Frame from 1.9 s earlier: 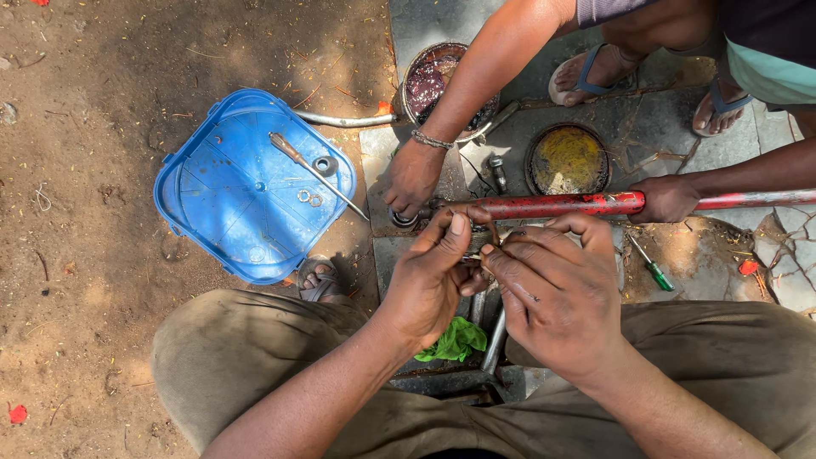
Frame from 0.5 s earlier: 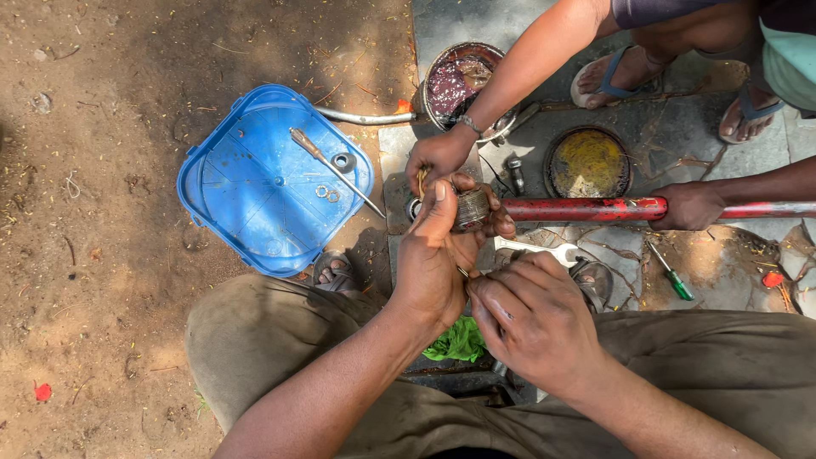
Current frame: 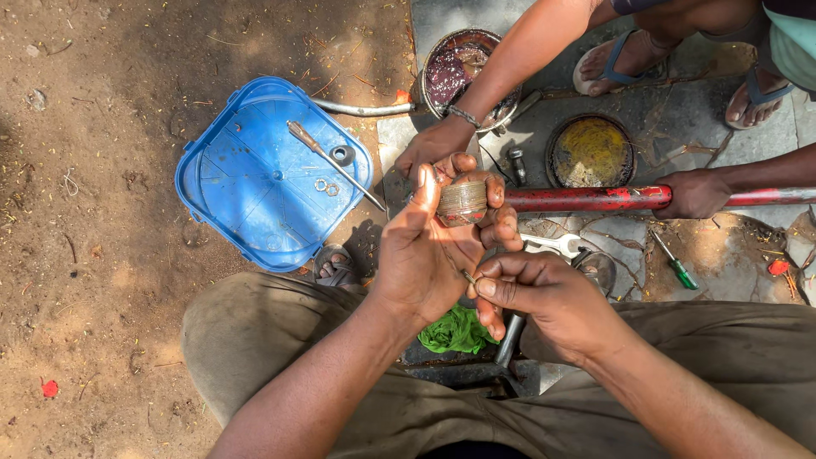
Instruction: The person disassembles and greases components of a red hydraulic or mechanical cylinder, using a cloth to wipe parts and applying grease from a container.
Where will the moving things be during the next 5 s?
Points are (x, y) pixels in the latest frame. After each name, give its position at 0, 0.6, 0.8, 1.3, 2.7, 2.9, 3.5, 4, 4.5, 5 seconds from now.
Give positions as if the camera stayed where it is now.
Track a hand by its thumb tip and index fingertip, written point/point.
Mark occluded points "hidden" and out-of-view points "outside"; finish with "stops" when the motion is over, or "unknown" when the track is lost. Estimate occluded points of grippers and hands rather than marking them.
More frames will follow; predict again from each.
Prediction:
threaded metal cap: (462, 201) (481, 214) (489, 219) (490, 227) (490, 228) (488, 224) (488, 226) (489, 242) stops
thin small stick: (467, 275) (510, 252) (521, 239) (503, 235) (501, 229) (498, 230) (507, 231) (501, 242) (504, 244) (500, 250)
left hand: (420, 176)/(466, 164) (449, 183)/(484, 187) (461, 193)/(492, 195) (465, 194)/(501, 200) (477, 200)/(500, 204) (469, 196)/(495, 200) (466, 197)/(496, 204) (486, 206)/(506, 216) (489, 209)/(508, 219) (490, 211)/(502, 221)
right hand: (485, 284)/(479, 300) (527, 258)/(540, 243) (536, 255)/(547, 245) (514, 265)/(512, 248) (516, 248)/(517, 238) (520, 253)/(514, 234) (528, 237)/(524, 220) (538, 254)/(514, 229) (534, 250)/(519, 228) (537, 262)/(513, 236)

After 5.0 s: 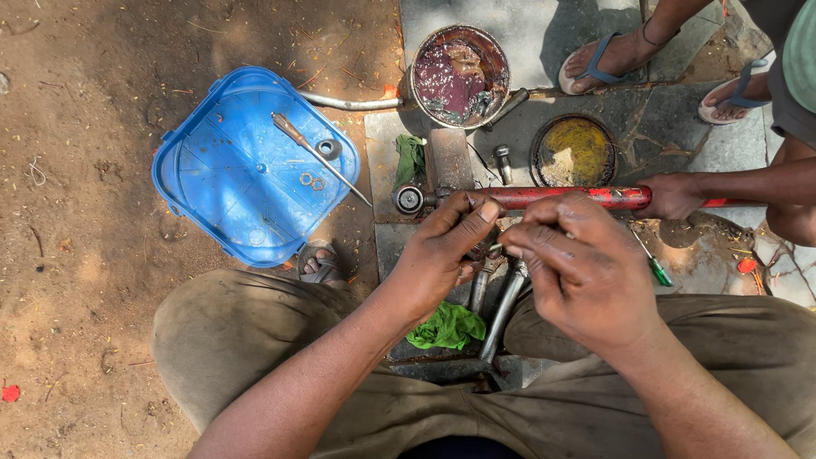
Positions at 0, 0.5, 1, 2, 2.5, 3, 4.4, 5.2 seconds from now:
threaded metal cap: (485, 241) (482, 242) (483, 242) (480, 239) (480, 243) (478, 240) (475, 228) (316, 135)
thin small stick: (496, 246) (494, 246) (502, 232) (489, 245) (493, 242) (484, 244) (492, 244) (461, 248)
left hand: (486, 206)/(497, 217) (486, 207)/(495, 220) (487, 209)/(494, 220) (484, 207)/(493, 216) (485, 208)/(495, 218) (482, 205)/(492, 218) (462, 195)/(487, 203) (267, 110)/(311, 105)
right hand: (532, 259)/(510, 232) (522, 250)/(509, 231) (533, 236)/(521, 219) (513, 247)/(503, 232) (517, 249)/(508, 228) (502, 248)/(501, 234) (508, 254)/(517, 248) (464, 255)/(468, 245)

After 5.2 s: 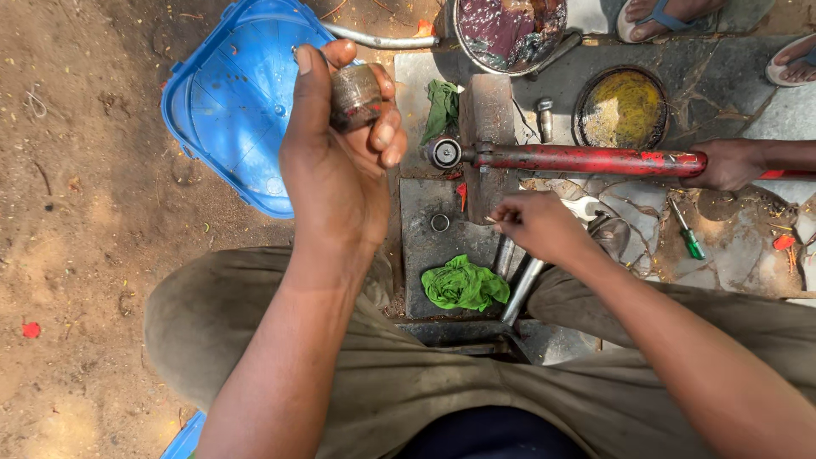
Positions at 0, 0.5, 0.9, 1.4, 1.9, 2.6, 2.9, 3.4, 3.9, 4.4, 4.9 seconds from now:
threaded metal cap: (354, 96) (364, 57) (335, 49) (389, 62) (533, 133) (484, 155) (463, 161) (438, 163) stops
left hand: (295, 61)/(349, 54) (308, 20)/(354, 16) (277, 19)/(329, 31) (367, 36)/(387, 30) (521, 115)/(535, 113) (408, 169)/(420, 177) (426, 163)/(446, 173) (445, 172)/(453, 172) stops
right hand: (494, 228)/(499, 218) (458, 136)/(455, 128) (470, 168)/(473, 163) (506, 198)/(514, 186) (509, 158)/(551, 118) (483, 176)/(487, 138) (462, 180)/(462, 145) (441, 182)/(439, 148) (440, 184)/(440, 150) (435, 187)/(445, 139) (445, 185)/(439, 155)

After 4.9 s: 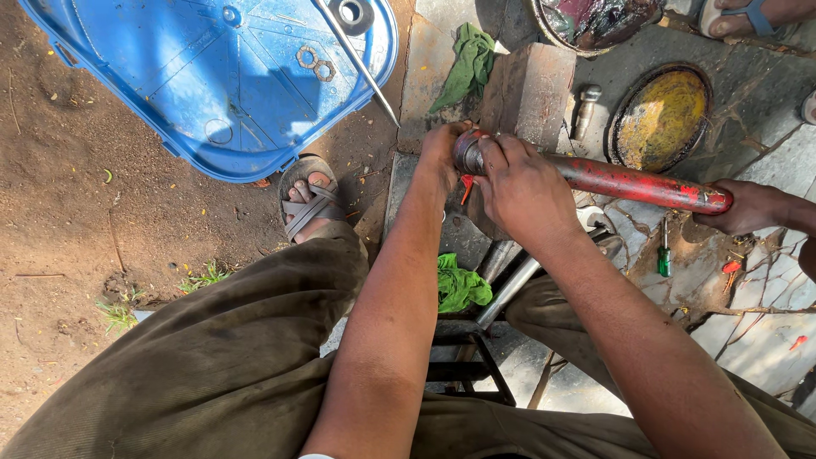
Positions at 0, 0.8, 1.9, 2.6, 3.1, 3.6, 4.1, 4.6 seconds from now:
right hand: (480, 184)/(486, 143) (465, 172)/(507, 151) (474, 181)/(494, 146) (462, 172)/(504, 150) (469, 175)/(500, 148) (475, 180)/(485, 147) (473, 182)/(501, 136) (471, 161)/(513, 145)

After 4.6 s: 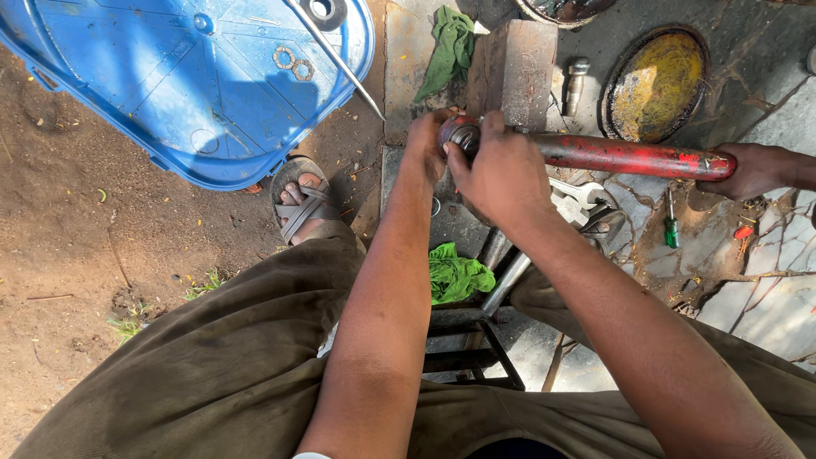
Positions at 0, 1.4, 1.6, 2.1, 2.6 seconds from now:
left hand: (448, 110)/(458, 110) (446, 109)/(456, 108) (450, 110)/(457, 111) (446, 107)/(454, 106) (423, 96)/(442, 99)
right hand: (451, 149)/(492, 128) (454, 170)/(480, 124) (455, 161)/(486, 136) (453, 157)/(485, 139) (448, 148)/(474, 150)

